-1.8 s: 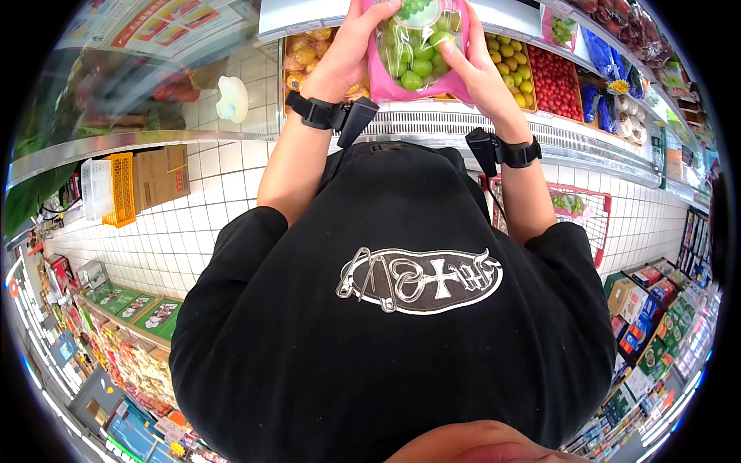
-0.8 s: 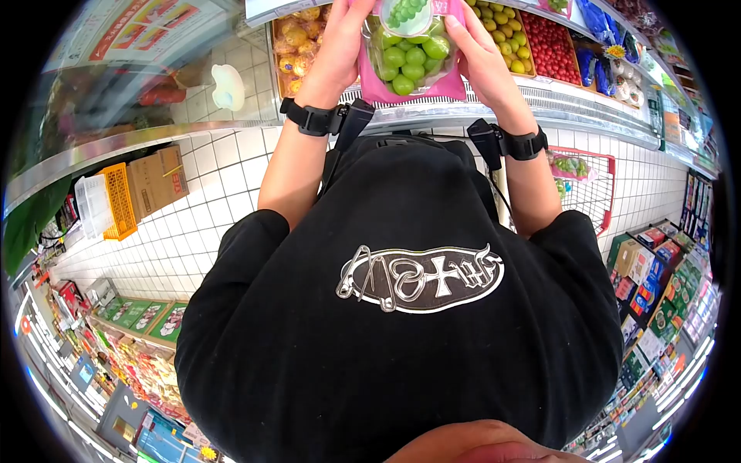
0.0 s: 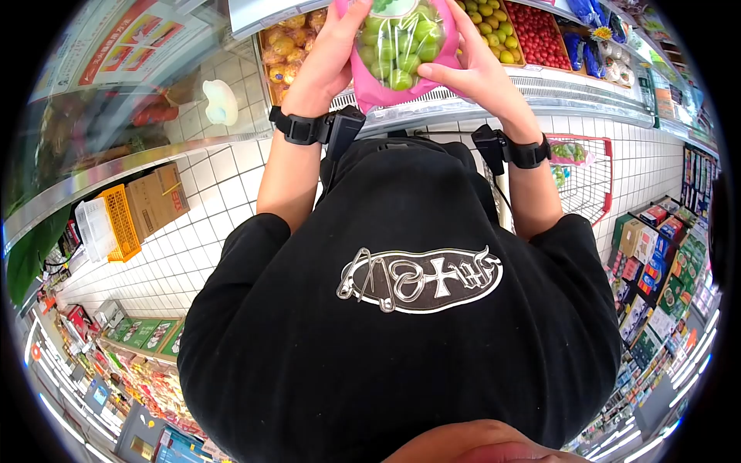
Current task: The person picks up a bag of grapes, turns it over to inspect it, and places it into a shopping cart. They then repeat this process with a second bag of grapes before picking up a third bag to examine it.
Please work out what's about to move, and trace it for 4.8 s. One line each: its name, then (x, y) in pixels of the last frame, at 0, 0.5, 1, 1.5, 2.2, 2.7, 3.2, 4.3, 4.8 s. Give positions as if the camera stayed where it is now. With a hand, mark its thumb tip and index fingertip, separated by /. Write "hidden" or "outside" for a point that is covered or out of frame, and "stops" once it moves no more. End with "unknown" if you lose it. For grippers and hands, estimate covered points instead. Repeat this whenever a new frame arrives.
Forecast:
pink bag of green grapes: (402, 37) (412, 33) (390, 33) (413, 21) outside outside outside stops
left hand: outside (400, 29)/outside (398, 66)/outside (421, 56)/outside (509, 1)/outside outside outside outside outside
right hand: (421, 72)/outside (444, 83)/outside (415, 56)/outside (416, 31)/outside outside outside outside outside outside

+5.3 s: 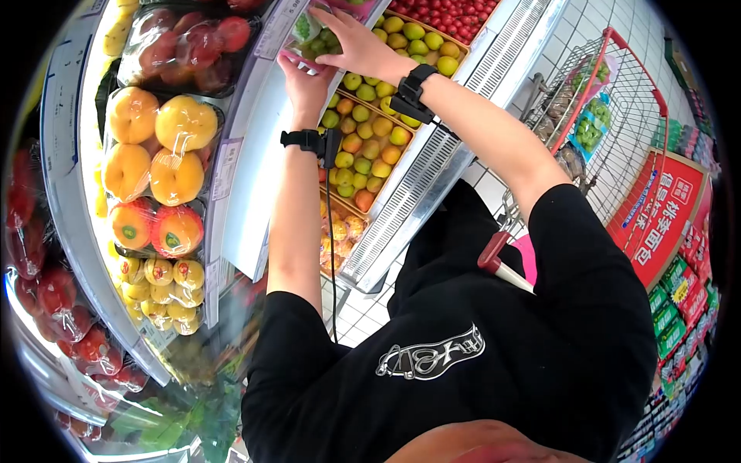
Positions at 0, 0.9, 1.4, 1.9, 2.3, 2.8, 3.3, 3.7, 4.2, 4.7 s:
blue bag of green grapes: (592, 124) (592, 124) (592, 124) (592, 124) (592, 124) (592, 124) (592, 124) (606, 134) (600, 135) (617, 135)
left hand: (337, 62)/(296, 50) (341, 75)/(277, 59) (349, 208)/(328, 193) (348, 272)/(337, 255) (400, 277)/(393, 249) (637, 219)/(638, 181) (625, 128)/(609, 113) (607, 127)/(587, 112) (604, 118)/(582, 105) (614, 130)/(597, 110)
right hand: (318, 54)/(313, 10) (346, 48)/(351, 29) (455, 93)/(446, 88) (583, 201)/(574, 178) (640, 299)/(641, 280) (671, 255)/(669, 239) (630, 141)/(622, 142) (609, 129)/(603, 129) (604, 125)/(602, 123) (619, 133)/(616, 132)

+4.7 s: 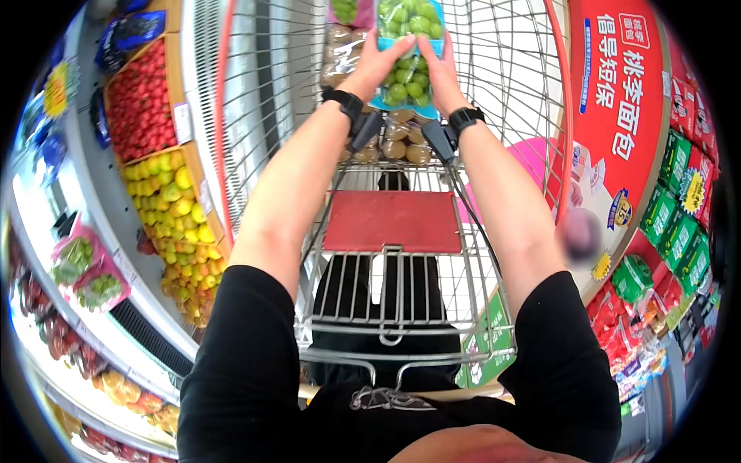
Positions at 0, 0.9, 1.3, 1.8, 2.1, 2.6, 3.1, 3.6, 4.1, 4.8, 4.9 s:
blue bag of green grapes: (409, 52) outside (204, 447) (191, 423) (189, 416) (189, 409) (190, 404) (199, 407) (191, 413) (195, 411) (194, 408)
left hand: (412, 41)/(380, 27) outside outside outside outside outside outside outside outside outside/(203, 462) outside
right hand: (421, 40)/(439, 29) outside outside outside outside outside outside outside outside outside outside

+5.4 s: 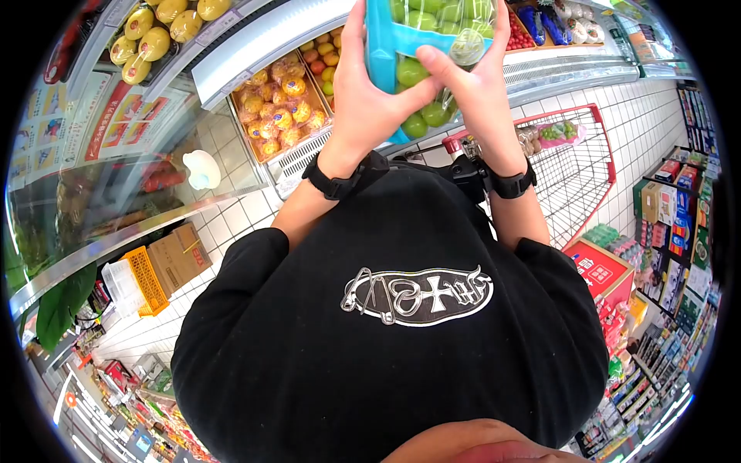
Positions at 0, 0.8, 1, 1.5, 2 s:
blue bag of green grapes: (426, 49) (490, 60) (492, 72) (424, 91) (427, 99)
left hand: (440, 81)/outside (457, 84)/(436, 5) (465, 91)/outside (362, 44)/(393, 25) (368, 42)/(383, 29)
right hand: (425, 49)/outside (517, 56)/(470, 42) (496, 54)/(452, 50) (477, 67)/(443, 63) (476, 75)/(448, 75)

